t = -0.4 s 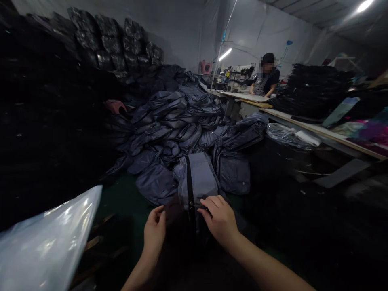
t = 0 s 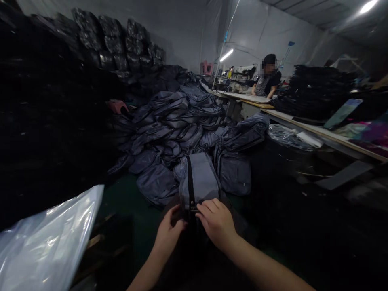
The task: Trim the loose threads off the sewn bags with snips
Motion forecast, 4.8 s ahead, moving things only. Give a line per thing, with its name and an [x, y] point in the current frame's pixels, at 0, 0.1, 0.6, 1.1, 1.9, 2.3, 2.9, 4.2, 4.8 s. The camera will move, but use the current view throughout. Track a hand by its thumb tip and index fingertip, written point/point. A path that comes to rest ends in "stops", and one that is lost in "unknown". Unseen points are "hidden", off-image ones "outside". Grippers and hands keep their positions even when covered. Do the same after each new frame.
small dark thread snips: hidden hidden hidden hidden [230, 196] [225, 190] hidden hidden hidden
right hand: [199, 214]/[197, 207] [197, 217]/[194, 210] [194, 217]/[189, 209] [194, 217]/[188, 212] [225, 195]/[225, 195] [219, 189]/[220, 194] [222, 229]/[227, 230] [209, 192]/[211, 190] [217, 188]/[218, 189]

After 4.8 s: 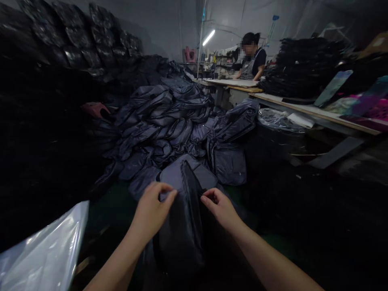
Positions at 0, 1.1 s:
left hand: [176, 193]/[172, 190] [189, 212]/[185, 217]
right hand: [203, 197]/[204, 197] [198, 215]/[200, 210]

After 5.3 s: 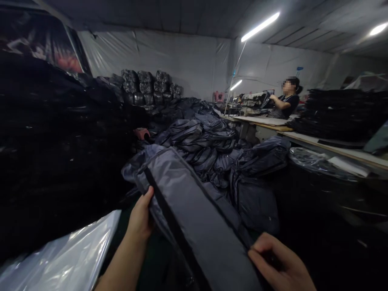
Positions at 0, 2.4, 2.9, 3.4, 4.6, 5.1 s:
grey-blue sewn bag with black zipper strip: [191, 222] [265, 253] [256, 251] [249, 259] [241, 240] [241, 245]
small dark thread snips: [273, 260] hidden hidden outside [225, 265] [221, 221]
left hand: [158, 190]/[161, 189] [226, 229]/[224, 245] [231, 217]/[225, 226] [217, 230]/[213, 241] [189, 216]/[184, 210] [208, 232]/[204, 225]
right hand: [251, 246]/[253, 247] outside unknown

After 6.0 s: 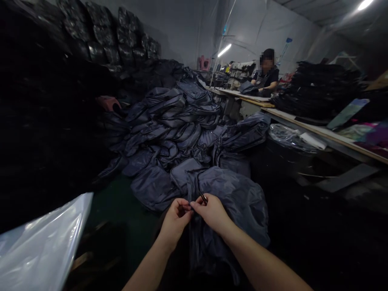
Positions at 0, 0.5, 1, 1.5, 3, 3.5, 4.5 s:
grey-blue sewn bag with black zipper strip: [226, 221] [228, 221] [229, 220] [228, 220] [230, 227] stops
small dark thread snips: [204, 199] [212, 197] [219, 196] [203, 203] [214, 244] [213, 240] [218, 237]
left hand: [195, 212]/[188, 205] [194, 211]/[190, 203] [197, 200]/[199, 200] [193, 194]/[193, 196] unknown
right hand: [194, 204]/[197, 206] [200, 200]/[203, 205] [206, 197]/[206, 201] [200, 205]/[203, 202] [207, 251]/[203, 237] [206, 246]/[208, 235] [211, 236]/[211, 235]

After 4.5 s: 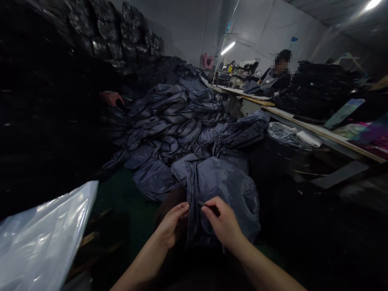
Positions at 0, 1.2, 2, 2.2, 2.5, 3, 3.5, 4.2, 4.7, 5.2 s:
grey-blue sewn bag with black zipper strip: [222, 202] [232, 204] [246, 196] [242, 191] [239, 191] [242, 199] [240, 196] [231, 200] stops
small dark thread snips: [211, 209] hidden hidden [291, 211] [293, 204] [277, 225] [280, 211] [254, 200] [257, 204] [259, 207]
left hand: [191, 207]/[191, 208] [210, 201]/[206, 190] [241, 184]/[230, 170] [233, 181]/[222, 169] [228, 182]/[211, 159] [239, 190]/[242, 197] [238, 193]/[241, 193] [238, 191]/[235, 189] [242, 195]/[238, 192] [242, 196]/[237, 193]

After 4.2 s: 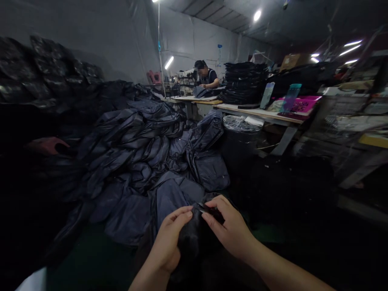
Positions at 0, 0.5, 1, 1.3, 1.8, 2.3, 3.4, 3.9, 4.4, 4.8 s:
grey-blue sewn bag with black zipper strip: [188, 225] [190, 225] [190, 226] [190, 227] [190, 225] [187, 224] [180, 226] stops
small dark thread snips: [210, 212] [214, 215] [215, 217] [216, 218] [220, 214] [216, 211] [197, 211] [198, 207] hidden hidden
left hand: [192, 211]/[193, 208] [197, 213]/[196, 209] [198, 215]/[197, 211] [198, 215]/[199, 209] [203, 220]/[207, 213] [202, 218]/[204, 213] [187, 219]/[190, 213] [180, 215]/[181, 212] [183, 217]/[184, 213] [185, 218]/[186, 213]
right hand: [208, 217]/[207, 212] [207, 219]/[206, 213] [209, 222]/[207, 215] [208, 221]/[207, 216] [208, 212]/[210, 216] [211, 216]/[202, 202] [189, 221]/[184, 208] [191, 208]/[192, 208] [191, 217]/[191, 217] [193, 212]/[194, 217]

